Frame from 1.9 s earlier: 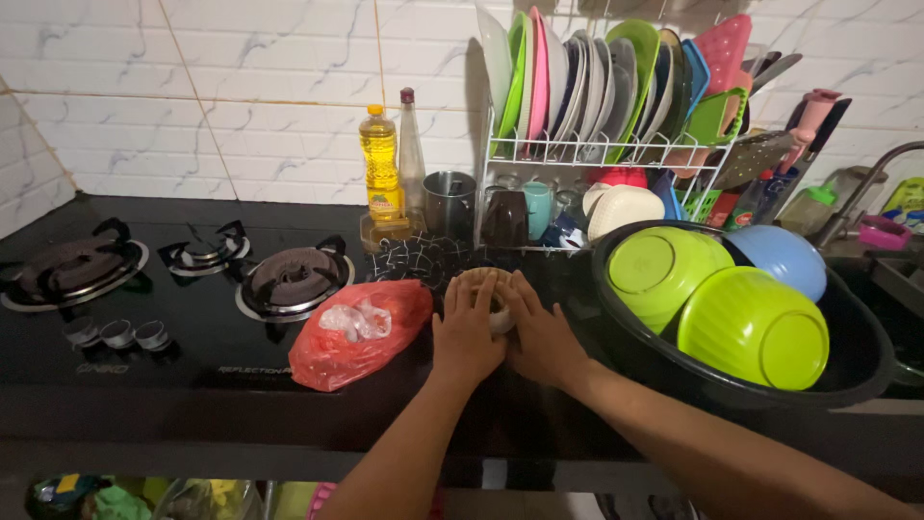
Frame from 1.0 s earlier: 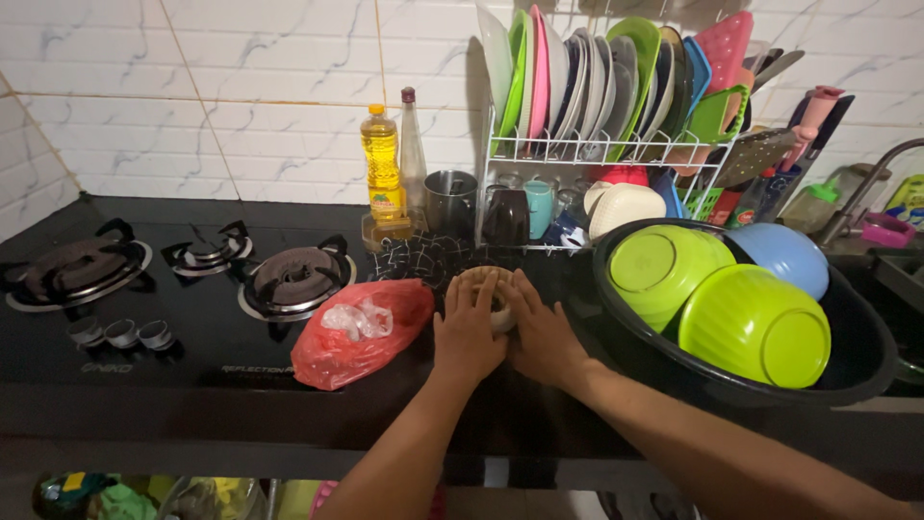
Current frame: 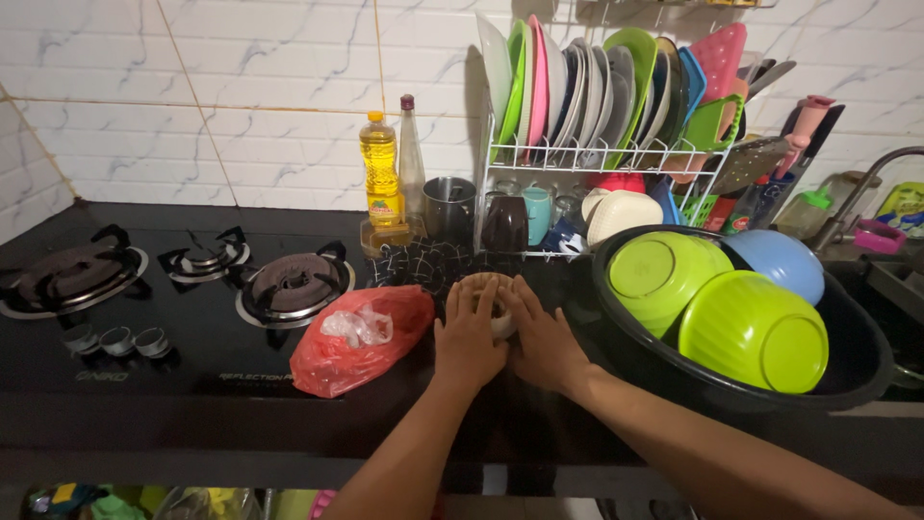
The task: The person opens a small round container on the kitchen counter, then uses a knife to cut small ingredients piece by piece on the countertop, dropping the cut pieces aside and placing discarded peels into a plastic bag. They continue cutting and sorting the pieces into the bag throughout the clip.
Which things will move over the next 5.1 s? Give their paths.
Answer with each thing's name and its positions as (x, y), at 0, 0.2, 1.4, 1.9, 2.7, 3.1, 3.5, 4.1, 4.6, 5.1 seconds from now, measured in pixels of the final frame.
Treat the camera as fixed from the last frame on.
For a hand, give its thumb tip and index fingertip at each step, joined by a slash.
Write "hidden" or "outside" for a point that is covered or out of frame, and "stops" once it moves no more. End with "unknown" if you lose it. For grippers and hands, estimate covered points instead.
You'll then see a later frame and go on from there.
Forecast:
white round grinder blade base: (488, 300) (488, 300) (479, 310) (502, 289) (519, 328) (534, 324) (476, 323) (481, 330) stops
translucent amber grinder cup: hidden hidden (485, 353) (496, 329) (460, 350) (472, 349) (434, 351) stops
green knife with teal handle: hidden hidden hidden hidden hidden hidden hidden hidden (526, 171) (477, 162)
left hand: (501, 345)/(493, 281) (499, 344)/(493, 280) (503, 374)/(445, 313) (499, 364)/(481, 314) (469, 386)/(426, 336) (490, 381)/(425, 326) (493, 324)/(458, 294) (562, 290)/(538, 250) (564, 332)/(550, 283) (419, 258)/(402, 232)
right hand: (509, 349)/(504, 284) (509, 349)/(504, 285) (460, 324)/(478, 270) (495, 302)/(477, 255) (546, 301)/(510, 323) (567, 312)/(543, 325) (468, 323)/(454, 319) (576, 223)/(575, 222) (532, 157)/(539, 156) (474, 109)/(480, 108)

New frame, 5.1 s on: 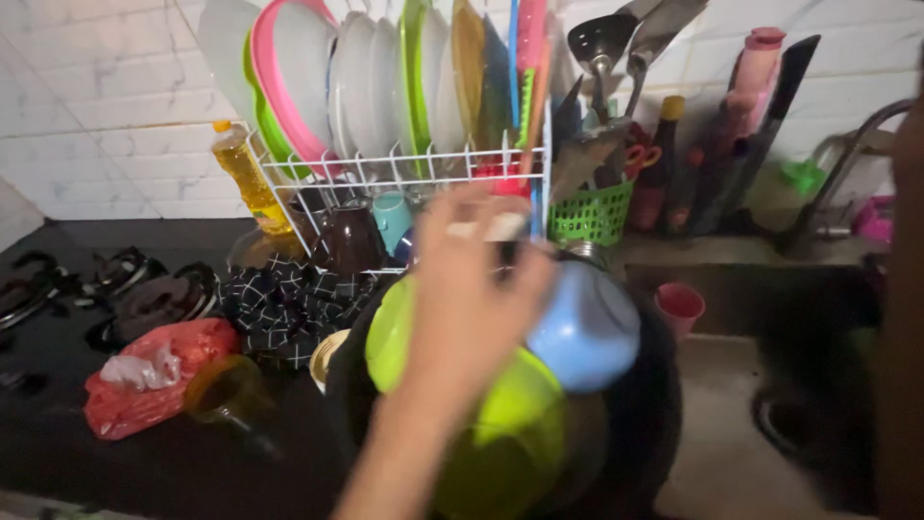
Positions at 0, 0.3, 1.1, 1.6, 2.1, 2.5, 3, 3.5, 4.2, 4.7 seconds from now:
green knife with teal handle: (636, 122) (562, 111) (532, 223) stops
red plastic bag of chilies: (156, 378) (156, 378) (408, 291) (398, 293) (384, 316) (362, 323) (337, 309) stops
clear plastic bag of shallots and garlic: (140, 368) (285, 326) (415, 288) (411, 198) (440, 185) (434, 268) (444, 288) (453, 285) stops
left hand: (539, 257)/(522, 219) (231, 292)/(224, 290) (407, 312)/(394, 305) (373, 320)/(342, 310) (365, 348)/(315, 312) (348, 278)/(336, 263) (470, 318)/(435, 296) (475, 311)/(414, 287) (423, 293)/(419, 292) (428, 301)/(427, 279)
right hand: (673, 43)/(679, 41) (567, 161)/(573, 133) (439, 290)/(436, 280) (429, 139)/(424, 134) (437, 132)/(433, 126) (434, 248)/(431, 243) (439, 263)/(433, 262) (477, 305)/(471, 299) (491, 304)/(450, 283) (482, 303)/(453, 290)

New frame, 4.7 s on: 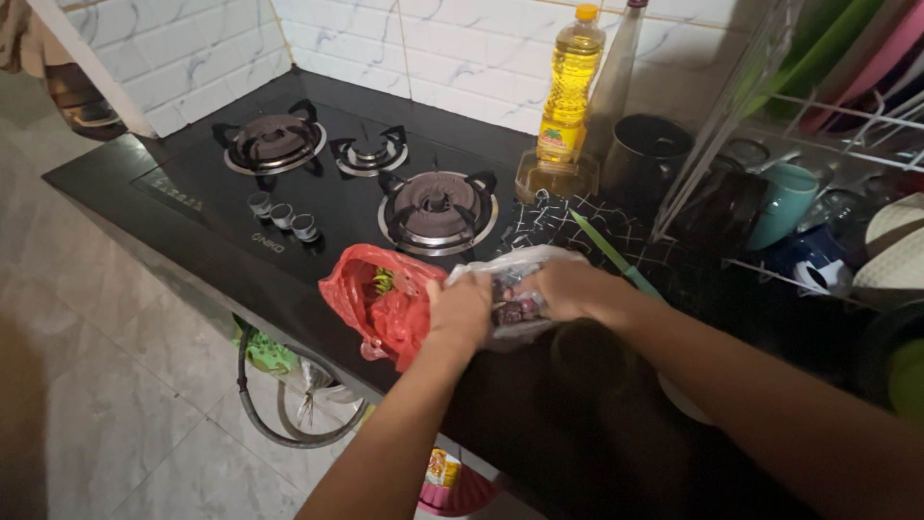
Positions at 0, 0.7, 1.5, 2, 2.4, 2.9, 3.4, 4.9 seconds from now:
green knife with teal handle: (624, 267) (624, 267) (603, 228) (591, 326) (663, 476) outside outside outside
garlic clove: hidden hidden (517, 250) (596, 335) (693, 439) (746, 492) (758, 484) (836, 481)
left hand: (485, 304)/(488, 280) (500, 307)/(495, 292) (517, 267)/(527, 256) (577, 321)/(595, 321) (678, 430)/(684, 418) (725, 487)/(739, 490) (744, 489)/(760, 489) (808, 479)/(818, 478)
right hand: (546, 318)/(516, 296) (626, 241)/(631, 234) (588, 230)/(578, 227) (602, 336)/(606, 315) (711, 510)/(709, 448) outside/(757, 502) outside/(774, 497) outside/(846, 500)

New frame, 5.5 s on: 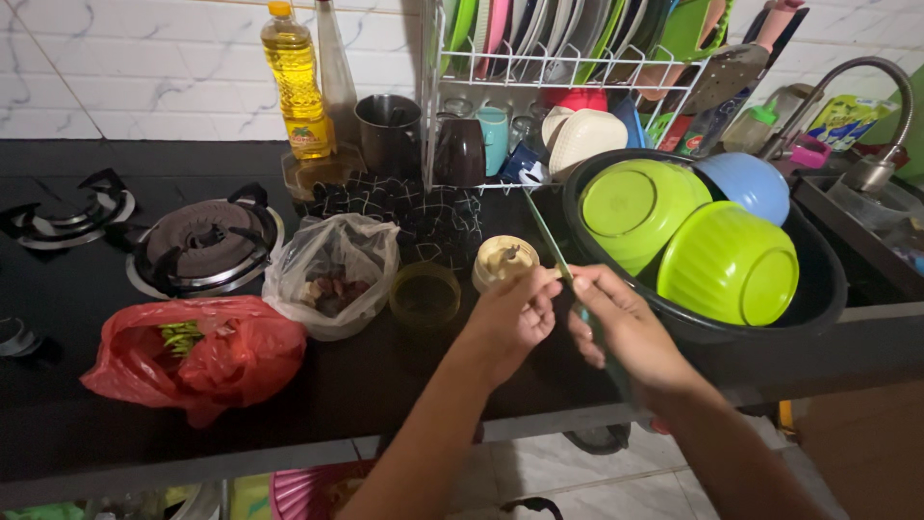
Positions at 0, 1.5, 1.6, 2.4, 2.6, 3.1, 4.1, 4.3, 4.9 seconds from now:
green knife with teal handle: (575, 296) (534, 320) (535, 323) (542, 319) (547, 316) (546, 314) (556, 323) (569, 319) (547, 310)
garlic clove: (554, 273) (530, 306) (530, 305) (531, 295) (532, 302) (530, 302) (510, 305) (482, 286) (503, 264)
piece of garlic peel: hidden hidden hidden hidden hidden hidden (538, 321) (539, 341) (519, 349)
left hand: (533, 274)/(542, 275) (520, 309)/(530, 299) (523, 308)/(532, 299) (524, 302)/(536, 296) (526, 300)/(538, 295) (528, 310)/(530, 300) (513, 303)/(515, 297) (485, 294)/(472, 287) (301, 274)/(297, 276)
right hand: (581, 285)/(561, 286) (543, 333)/(536, 305) (544, 335)/(539, 305) (547, 327)/(541, 297) (550, 322)/(536, 300) (555, 321)/(538, 305) (558, 326)/(550, 328) (540, 337)/(544, 343) (531, 316)/(537, 318)

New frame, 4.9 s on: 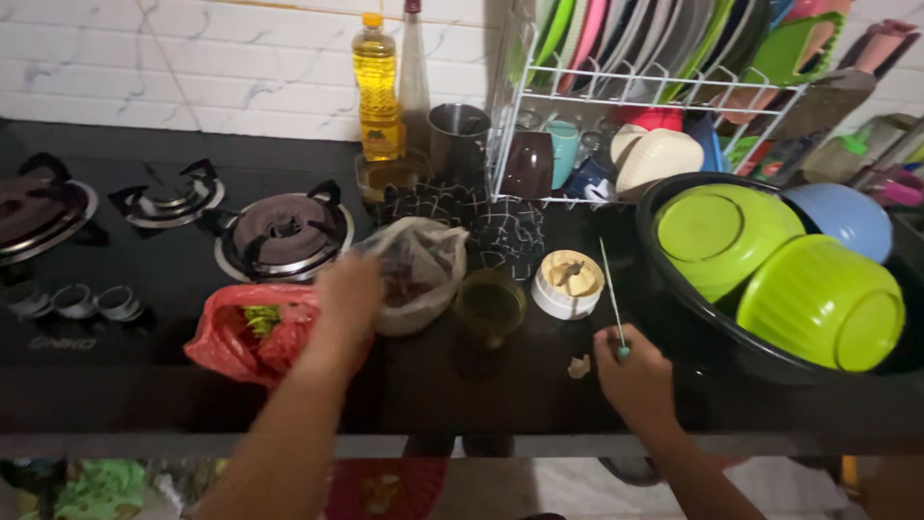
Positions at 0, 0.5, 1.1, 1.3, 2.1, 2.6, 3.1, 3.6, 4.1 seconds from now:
green knife with teal handle: (618, 329) (620, 331) (633, 338) (634, 334) (636, 309) (645, 312) (648, 310) stops
garlic clove: hidden hidden hidden hidden (611, 284) (622, 288) (633, 300) (630, 297) (629, 312)
left hand: (374, 270)/(369, 271) (387, 304)/(376, 296) (376, 288)/(373, 270) (382, 253)/(382, 247) (606, 288)/(612, 276) (614, 292)/(620, 286) (625, 305)/(628, 302) (620, 297)/(621, 298) (623, 312)/(620, 303)
right hand: (600, 334)/(606, 336) (599, 335)/(606, 337) (611, 348)/(613, 347) (611, 342)/(609, 340) (646, 327)/(632, 289) (657, 327)/(636, 291) (661, 324)/(637, 305) (665, 312)/(635, 304) (665, 311)/(637, 300)

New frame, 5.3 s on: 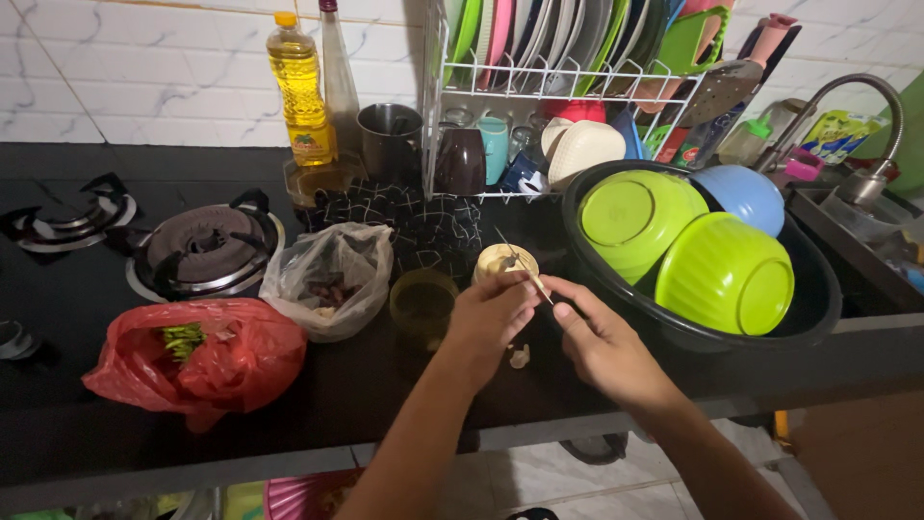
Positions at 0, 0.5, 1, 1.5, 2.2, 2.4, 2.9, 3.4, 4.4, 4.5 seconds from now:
green knife with teal handle: (549, 300) (573, 321) (556, 302) (571, 317) (550, 299) (554, 299) (563, 300) (577, 325) (582, 329) (585, 329)
garlic clove: (533, 282) (540, 284) (543, 283) (542, 285) (539, 285) (540, 284) (544, 286) (549, 289) (554, 299) (557, 297)
left hand: (522, 286)/(529, 278) (527, 288)/(531, 277) (534, 291)/(539, 285) (536, 288)/(539, 279) (525, 282)/(528, 276) (528, 288)/(529, 280) (532, 290)/(535, 281) (542, 290)/(539, 280) (549, 300)/(550, 293) (551, 302)/(557, 295)
right hand: (557, 309)/(540, 287) (575, 295)/(554, 283) (566, 312)/(545, 290) (575, 303)/(553, 287) (559, 313)/(545, 282) (560, 307)/(545, 282) (572, 307)/(551, 287) (577, 304)/(555, 288) (582, 306)/(551, 294) (587, 307)/(557, 298)

